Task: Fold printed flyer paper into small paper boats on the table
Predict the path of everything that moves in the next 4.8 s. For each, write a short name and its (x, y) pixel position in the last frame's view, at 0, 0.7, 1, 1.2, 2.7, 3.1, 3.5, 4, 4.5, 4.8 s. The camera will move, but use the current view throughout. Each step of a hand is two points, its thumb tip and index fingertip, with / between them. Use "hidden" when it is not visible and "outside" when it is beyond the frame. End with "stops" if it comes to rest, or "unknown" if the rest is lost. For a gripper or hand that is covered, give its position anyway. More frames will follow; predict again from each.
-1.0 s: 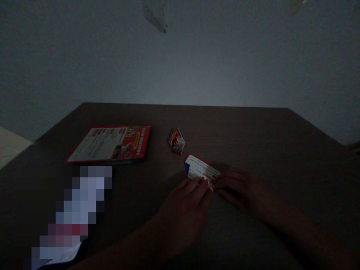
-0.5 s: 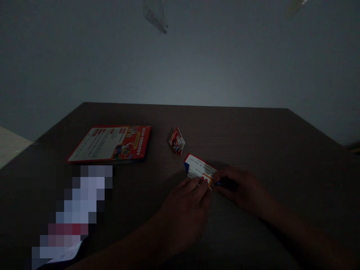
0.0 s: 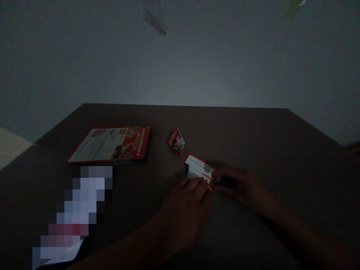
right hand: (217, 187)/(215, 181) (216, 186)/(215, 183) (216, 184)/(215, 178) (219, 187)/(214, 176) (225, 184)/(219, 181) (220, 188)/(215, 177) (221, 185)/(216, 177) (225, 178)/(219, 173) (228, 172)/(221, 170) (227, 175)/(218, 173)

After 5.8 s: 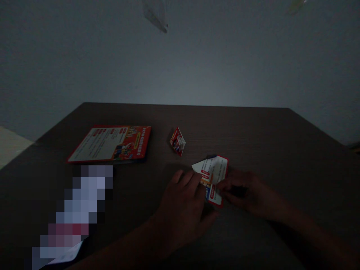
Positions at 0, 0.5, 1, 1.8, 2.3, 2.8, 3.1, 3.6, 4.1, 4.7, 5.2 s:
partly folded printed flyer: (211, 178) (206, 176) (208, 178) (204, 178) (205, 177) stops
left hand: (219, 213)/(209, 190) (211, 202)/(202, 188) (208, 201)/(204, 190) (200, 195)/(196, 186) (199, 188)/(197, 189) (200, 187)/(197, 186) (201, 185)/(197, 185) (198, 184)/(197, 181) (196, 183)/(197, 178) stops
right hand: (223, 194)/(218, 195) (226, 195)/(217, 192) (225, 182)/(218, 163) (224, 187)/(215, 180) (223, 189)/(219, 189) (222, 186)/(216, 181) (219, 185)/(213, 178) (219, 182)/(214, 173) stops

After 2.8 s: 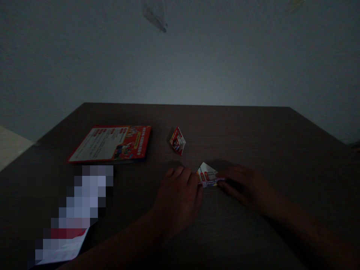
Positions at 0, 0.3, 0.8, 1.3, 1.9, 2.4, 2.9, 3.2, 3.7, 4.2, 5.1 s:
partly folded printed flyer: (206, 176) (206, 177) (206, 176) (206, 177) (206, 178) (208, 177) (210, 177) (211, 178) (212, 181) (214, 187) (213, 193)
left hand: (200, 186)/(198, 185) (202, 184)/(197, 184) (198, 183)/(197, 180) (196, 182)/(197, 177) (195, 183)/(197, 177) (196, 184)/(199, 176) (197, 182)/(199, 179) (197, 183)/(201, 182) (195, 189)/(201, 184) (200, 193)/(209, 193) (202, 199)/(215, 193)
right hand: (222, 185)/(216, 180) (220, 184)/(214, 177) (219, 181)/(215, 172) (221, 183)/(216, 172) (221, 184)/(217, 172) (219, 183)/(215, 172) (221, 179)/(219, 175) (222, 178)/(223, 179) (225, 180)/(225, 182) (228, 184)/(217, 186) (220, 201)/(213, 194)

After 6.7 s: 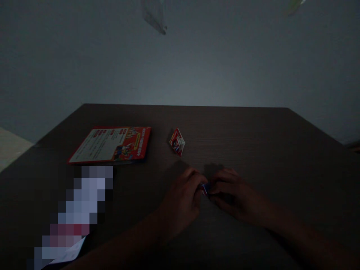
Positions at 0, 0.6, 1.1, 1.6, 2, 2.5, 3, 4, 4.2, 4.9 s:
left hand: (198, 190)/(209, 187) (197, 191)/(207, 188) (196, 191)/(206, 186) (197, 190)/(206, 187) (198, 185)/(204, 185) (201, 195)/(208, 185) (201, 200)/(209, 187) stops
right hand: (214, 199)/(211, 199) (214, 200)/(209, 197) (214, 199)/(203, 191) (213, 200)/(201, 192) (212, 198)/(201, 187) (212, 195)/(205, 184) (213, 196)/(203, 182) (213, 197)/(203, 181) stops

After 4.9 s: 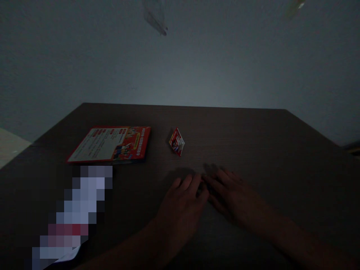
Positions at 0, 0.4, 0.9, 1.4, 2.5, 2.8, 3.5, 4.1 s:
left hand: (202, 200)/(206, 188) (204, 202)/(208, 188) (203, 203)/(207, 185) (203, 202)/(207, 187) (203, 197)/(206, 186) (204, 195)/(207, 188) (212, 205)/(198, 191) (209, 203)/(201, 189)
right hand: (209, 195)/(203, 179) (211, 195)/(203, 180) (211, 195)/(204, 182) (211, 195)/(204, 183) (212, 193)/(203, 181) (212, 191)/(202, 180) (218, 188)/(207, 179) (216, 190)/(202, 180)

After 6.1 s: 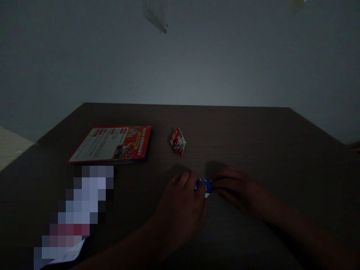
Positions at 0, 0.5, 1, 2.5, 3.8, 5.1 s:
right hand: (218, 191)/(211, 191) (217, 189)/(212, 190) (217, 188)/(214, 183) (215, 186)/(214, 189) (216, 189)/(216, 181) (223, 181)/(219, 177)

